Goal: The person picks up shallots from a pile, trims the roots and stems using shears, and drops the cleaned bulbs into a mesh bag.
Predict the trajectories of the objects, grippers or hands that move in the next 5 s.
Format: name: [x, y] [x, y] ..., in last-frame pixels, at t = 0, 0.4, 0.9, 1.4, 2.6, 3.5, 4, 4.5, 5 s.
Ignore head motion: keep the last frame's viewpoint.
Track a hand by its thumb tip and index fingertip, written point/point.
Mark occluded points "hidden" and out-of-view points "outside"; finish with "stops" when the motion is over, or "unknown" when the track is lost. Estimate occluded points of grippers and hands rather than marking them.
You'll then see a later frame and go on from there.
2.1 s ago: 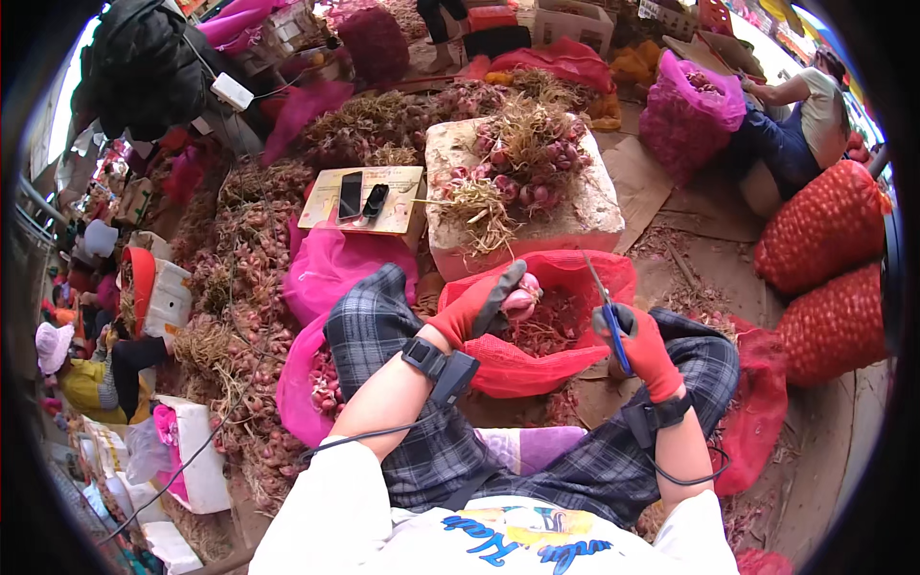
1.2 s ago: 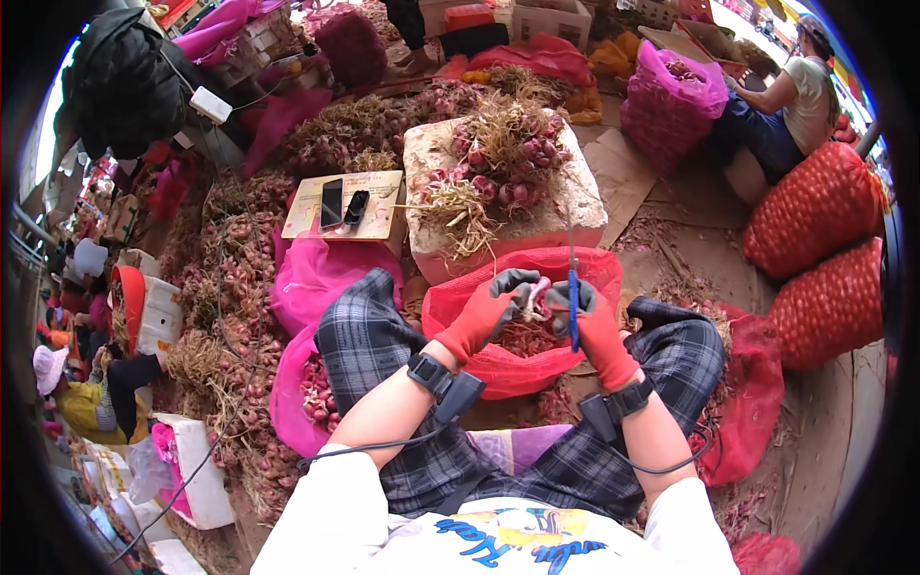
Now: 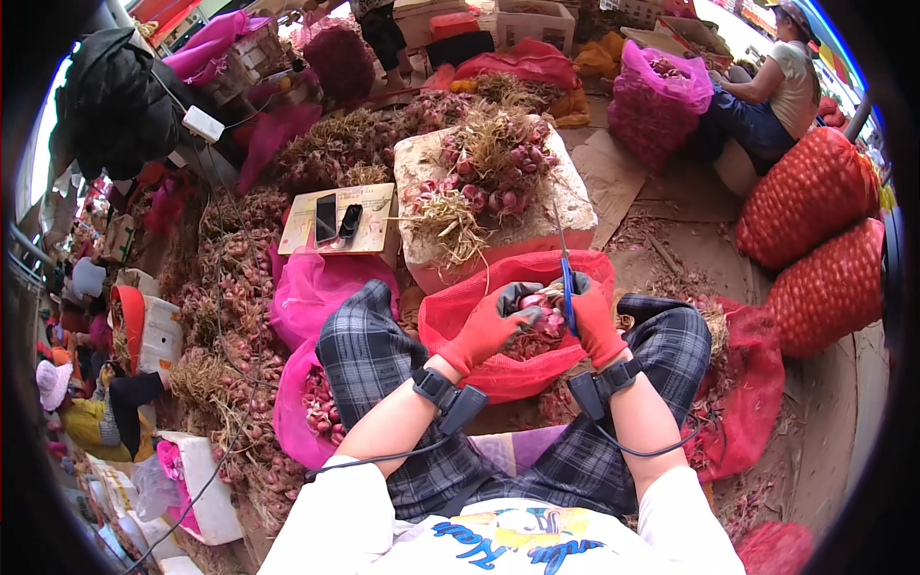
blue-handled shears: [566, 264] [574, 257] [554, 275] [554, 263] [567, 269] [546, 275] [562, 267] [566, 244] [548, 263]
small cluster of shallots: [540, 308] [527, 291] [532, 308] [530, 300] [503, 287] [517, 292] [525, 286] [516, 283] [524, 297]
left hand: [536, 312]/[540, 289] [511, 280]/[521, 279] [527, 299]/[536, 283] [523, 291]/[530, 282] [498, 273]/[519, 270] [512, 292]/[518, 283] [517, 283]/[523, 272] [505, 272]/[516, 270] [509, 282]/[516, 285]
right hand: [553, 291]/[549, 284] [553, 281]/[551, 268] [540, 298]/[541, 294] [539, 291]/[537, 277] [555, 293]/[560, 277] [526, 298]/[536, 277] [540, 284]/[544, 274] [551, 261]/[550, 256] [532, 286]/[525, 282]

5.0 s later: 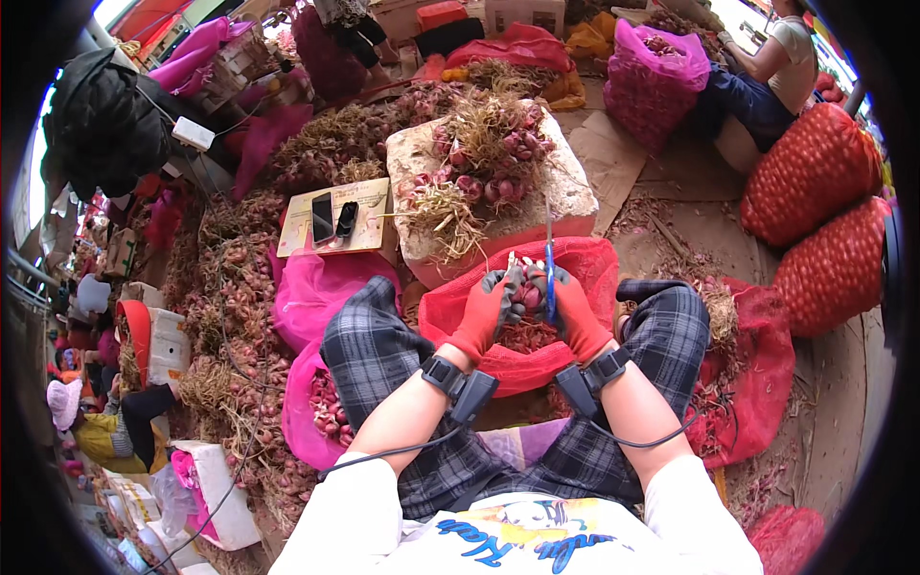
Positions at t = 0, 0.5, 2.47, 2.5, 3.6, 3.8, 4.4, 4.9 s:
blue-handled shears: [549, 253] [551, 260] [574, 248] [576, 248] [548, 309] [552, 313] [557, 321] [562, 306]
small cluster of shallots: [526, 289] [528, 289] [538, 282] [538, 282] [498, 296] [504, 299] [505, 306] [506, 282]
left hand: [510, 274]/[517, 277] [521, 311]/[526, 285] [517, 280]/[519, 272] [516, 279]/[519, 272] [485, 286]/[510, 288] [498, 293]/[517, 290] [503, 294]/[514, 293] [509, 289]/[514, 270]
right hand: [533, 277]/[526, 274] [541, 280]/[538, 281] [551, 267]/[551, 260] [551, 268]/[551, 260] [538, 341]/[561, 307] [545, 337]/[569, 309] [554, 335]/[563, 329] [552, 328]/[568, 309]

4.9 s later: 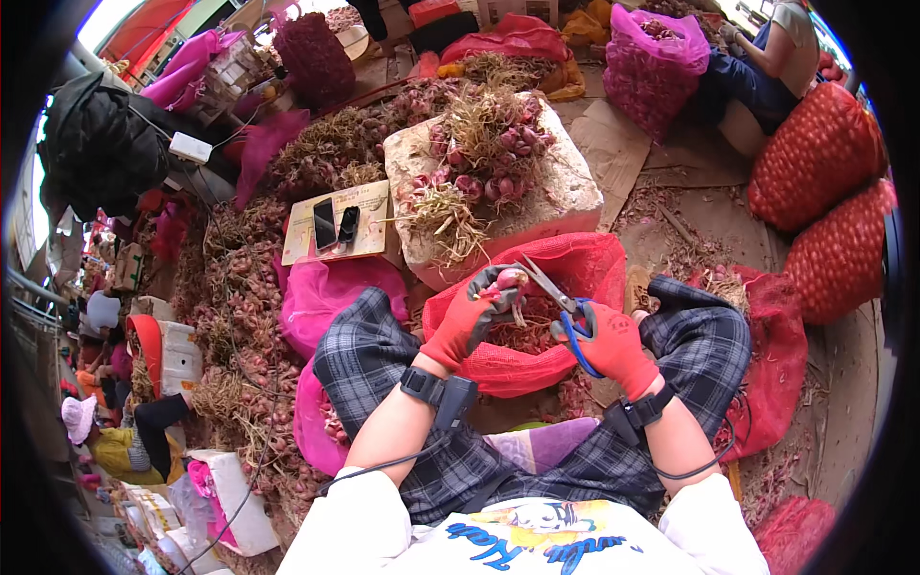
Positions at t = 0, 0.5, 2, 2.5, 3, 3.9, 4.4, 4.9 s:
blue-handled shears: [568, 306] [557, 286] [558, 307] [565, 306] [564, 299] [565, 285] [552, 274] [560, 249]
small cluster of shallots: [509, 285] [532, 310] [495, 286] [494, 275] [488, 276] [304, 373] [312, 349] [402, 317]
left hand: [513, 292]/[517, 271] [540, 312]/[547, 293] [487, 281]/[509, 264] [486, 261]/[492, 249] [484, 272]/[502, 262] [290, 363]/[291, 363] [296, 336]/[305, 325] [561, 241]/[550, 238]
right hand: [558, 331]/[575, 309] [548, 308]/[552, 290] [552, 330]/[570, 309] [557, 329]/[577, 311] [555, 328]/[570, 317] [553, 296]/[555, 292] [530, 274]/[533, 277] [562, 255]/[554, 258]

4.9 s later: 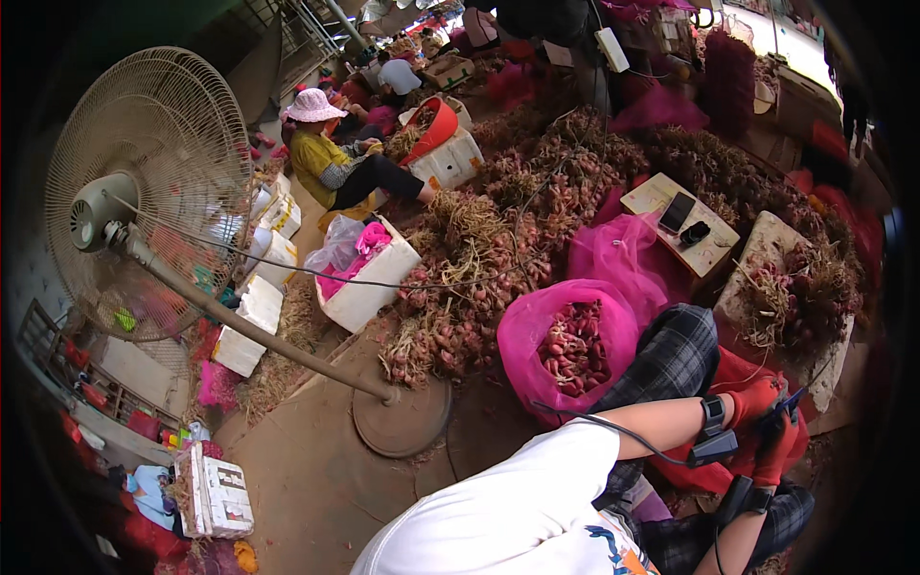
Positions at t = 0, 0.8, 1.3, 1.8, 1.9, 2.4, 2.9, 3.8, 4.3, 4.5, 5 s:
blue-handled shears: [785, 405] [780, 410] [782, 424] [798, 416] [791, 409] [794, 422] [779, 426] [787, 407] [758, 436] stops
small cluster of shallots: [696, 332] [765, 397] [763, 415] [774, 407] [768, 397] [767, 401] [762, 414] [763, 381] [755, 363] [755, 376] [758, 376]
left hand: [784, 402]/[781, 393] [759, 376]/[756, 375] [757, 394]/[765, 395] [751, 390]/[758, 390] [761, 359]/[764, 363] [765, 391]/[771, 394] [764, 413]/[772, 409] [758, 374]/[765, 370] [751, 352]/[756, 350] [749, 363]/[759, 367] [755, 373]/[762, 364]
right hand: [782, 410]/[776, 407] [780, 395]/[773, 394] [771, 413]/[768, 412] [785, 420]/[778, 410] [776, 410]/[769, 401] [776, 418]/[769, 416] [773, 416]/[773, 413] [775, 407]/[771, 401] [746, 445]/[758, 445] [747, 441]/[760, 445] [744, 445]/[752, 447]

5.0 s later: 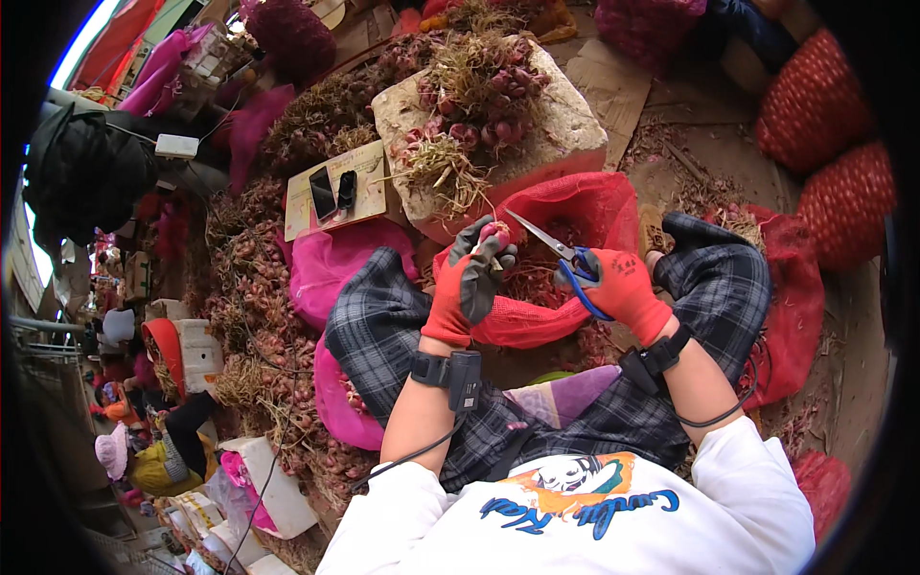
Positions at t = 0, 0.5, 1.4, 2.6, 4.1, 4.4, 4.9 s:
blue-handled shears: [566, 256] [565, 261] [570, 252] [567, 260] [559, 161] [561, 179] [571, 176]
left hand: [486, 241]/[487, 220] [491, 241]/[485, 218] [494, 241]/[485, 215] [492, 239]/[502, 228] [332, 335]/[311, 322] [389, 146]/[384, 128] [393, 158]/[397, 161]
right hand: [562, 284]/[576, 268] [569, 282]/[588, 264] [563, 281]/[571, 271] [574, 280]/[590, 260] [562, 185]/[571, 178] [556, 206]/[569, 193] [556, 206]/[569, 191]

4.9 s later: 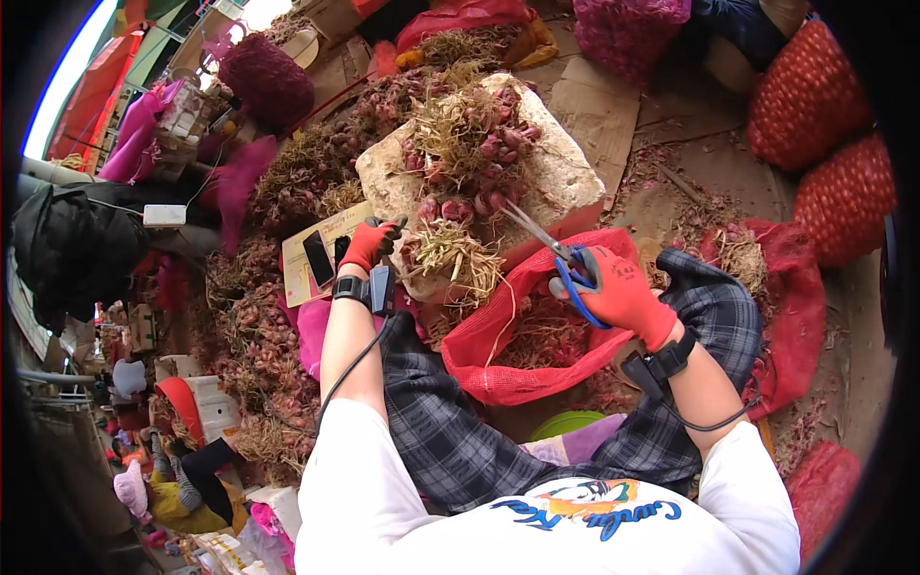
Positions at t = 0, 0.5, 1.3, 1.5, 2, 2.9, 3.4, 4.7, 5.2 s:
blue-handled shears: [563, 254] [443, 302] [558, 300] [577, 308] [566, 303] [549, 306] [585, 287] [565, 301] [568, 315]
shallot with dry stem: [392, 230] [377, 263] [532, 347] [541, 345] [545, 344] [541, 343] [533, 323] [537, 337] [503, 324]
left hand: [375, 230]/[379, 230] [376, 249]/[379, 250] [527, 344]/[531, 339] [538, 353]/[537, 348] [539, 352]/[543, 333] [545, 354]/[543, 337] [533, 355]/[533, 330] [542, 346]/[538, 318] [481, 301]/[518, 316]
right hand: [550, 292]/[562, 267] [437, 296]/[433, 319] [541, 338]/[541, 318] [559, 335]/[551, 331] [554, 344]/[552, 325] [555, 347]/[557, 322] [570, 318]/[568, 301] [555, 329]/[548, 322] [559, 345]/[567, 325]

